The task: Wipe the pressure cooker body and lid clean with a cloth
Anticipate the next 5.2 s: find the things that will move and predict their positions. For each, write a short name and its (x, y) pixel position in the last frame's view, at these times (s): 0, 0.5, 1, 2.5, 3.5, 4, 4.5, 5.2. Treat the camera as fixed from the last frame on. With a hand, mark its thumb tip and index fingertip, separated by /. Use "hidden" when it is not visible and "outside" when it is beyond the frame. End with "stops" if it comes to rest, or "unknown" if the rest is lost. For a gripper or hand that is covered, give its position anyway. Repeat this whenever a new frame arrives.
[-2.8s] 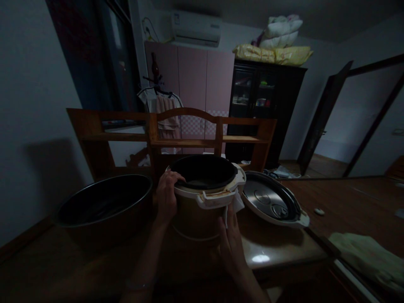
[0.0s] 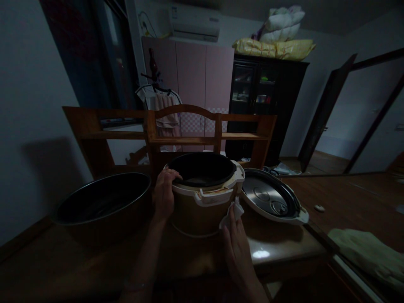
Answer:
white wiping cloth: (233, 213) (222, 221) (212, 226) (226, 225) (235, 204) (234, 206) (226, 217) (237, 194)
right hand: (226, 227)/(232, 206) (211, 239)/(223, 214) (202, 250)/(208, 223) (210, 238)/(228, 217) (216, 212)/(235, 197) (214, 220)/(232, 201) (203, 238)/(223, 216) (217, 214)/(235, 192)

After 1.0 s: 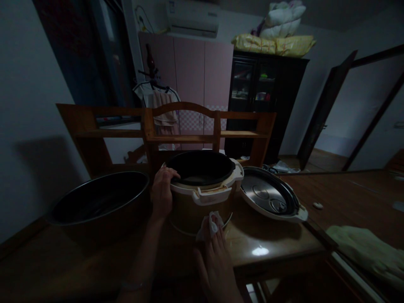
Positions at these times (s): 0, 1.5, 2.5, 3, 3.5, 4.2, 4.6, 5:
white wiping cloth: (211, 225) (225, 223) (234, 203) (233, 204) (224, 215) (236, 192) (236, 191) (236, 197)
right hand: (200, 249)/(206, 222) (209, 237)/(227, 215) (215, 211)/(234, 196) (212, 218)/(230, 200) (202, 236)/(222, 214) (216, 212)/(234, 190) (217, 212)/(235, 189) (217, 218)/(233, 197)

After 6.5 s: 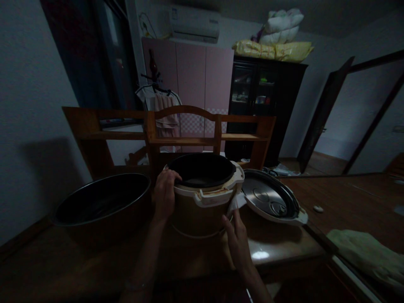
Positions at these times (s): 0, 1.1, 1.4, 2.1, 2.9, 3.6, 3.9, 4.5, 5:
white wiping cloth: (237, 203) (237, 194) (238, 197) (236, 213) (234, 203) (237, 194) (238, 198) (239, 199) (237, 209)
right hand: (224, 216)/(231, 198) (219, 214)/(233, 191) (219, 218)/(235, 196) (223, 223)/(224, 229) (216, 225)/(231, 202) (220, 222)/(232, 193) (223, 222)/(235, 196) (222, 222)/(235, 199) (222, 230)/(230, 208)

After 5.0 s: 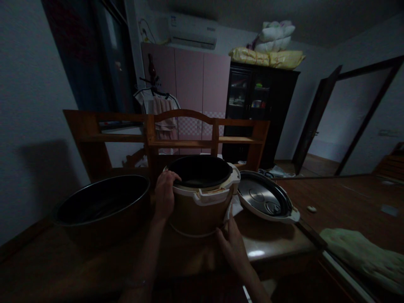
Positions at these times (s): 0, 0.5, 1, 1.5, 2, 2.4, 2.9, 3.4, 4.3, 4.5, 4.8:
white wiping cloth: (234, 208) (233, 214) (228, 206) (233, 191) (234, 192) (232, 201) (228, 211) (228, 213) (234, 192) (236, 189) (236, 183)
right hand: (219, 229)/(226, 207) (218, 230)/(220, 218) (211, 232)/(226, 205) (218, 220)/(229, 191) (219, 221)/(229, 192) (217, 229)/(226, 200) (217, 243)/(226, 211) (214, 245)/(224, 212) (222, 222)/(229, 193) (223, 219)/(231, 189) (225, 212)/(231, 184)

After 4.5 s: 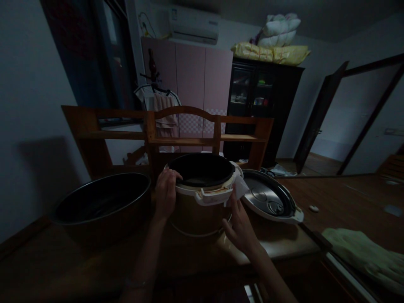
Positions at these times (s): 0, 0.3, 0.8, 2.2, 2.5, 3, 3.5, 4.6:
white wiping cloth: (239, 189) (239, 182) (229, 208) (174, 201) (184, 212) (191, 218) (184, 211) (180, 206)
left hand: (172, 175)/(181, 180) (173, 175)/(181, 181) (167, 170)/(184, 174) (153, 167)/(175, 172) (155, 166)/(173, 165) (151, 165)/(170, 167) (151, 169)/(170, 167) (153, 172)/(171, 168)
right hand: (226, 218)/(234, 189) (227, 212)/(234, 184) (218, 235)/(224, 205) (180, 222)/(172, 201) (189, 232)/(181, 215) (196, 237)/(187, 221) (188, 231)/(181, 214) (183, 225)/(178, 206)

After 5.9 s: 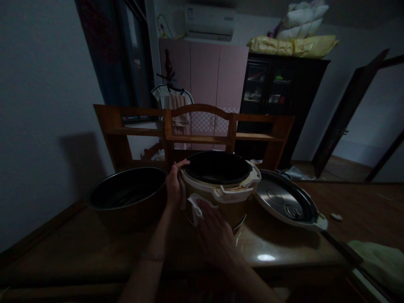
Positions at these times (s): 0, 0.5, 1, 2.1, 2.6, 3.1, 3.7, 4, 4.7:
white wiping cloth: (197, 207) (192, 187) (192, 185) (195, 199) (190, 189) (206, 208) (196, 197) (199, 188) (201, 198)
right hand: (201, 227)/(195, 214) (189, 208)/(190, 187) (190, 206)/(189, 187) (195, 220)/(194, 202) (193, 209)/(190, 189) (204, 227)/(202, 206) (186, 220)/(196, 195) (182, 210)/(199, 185) (194, 220)/(198, 197)

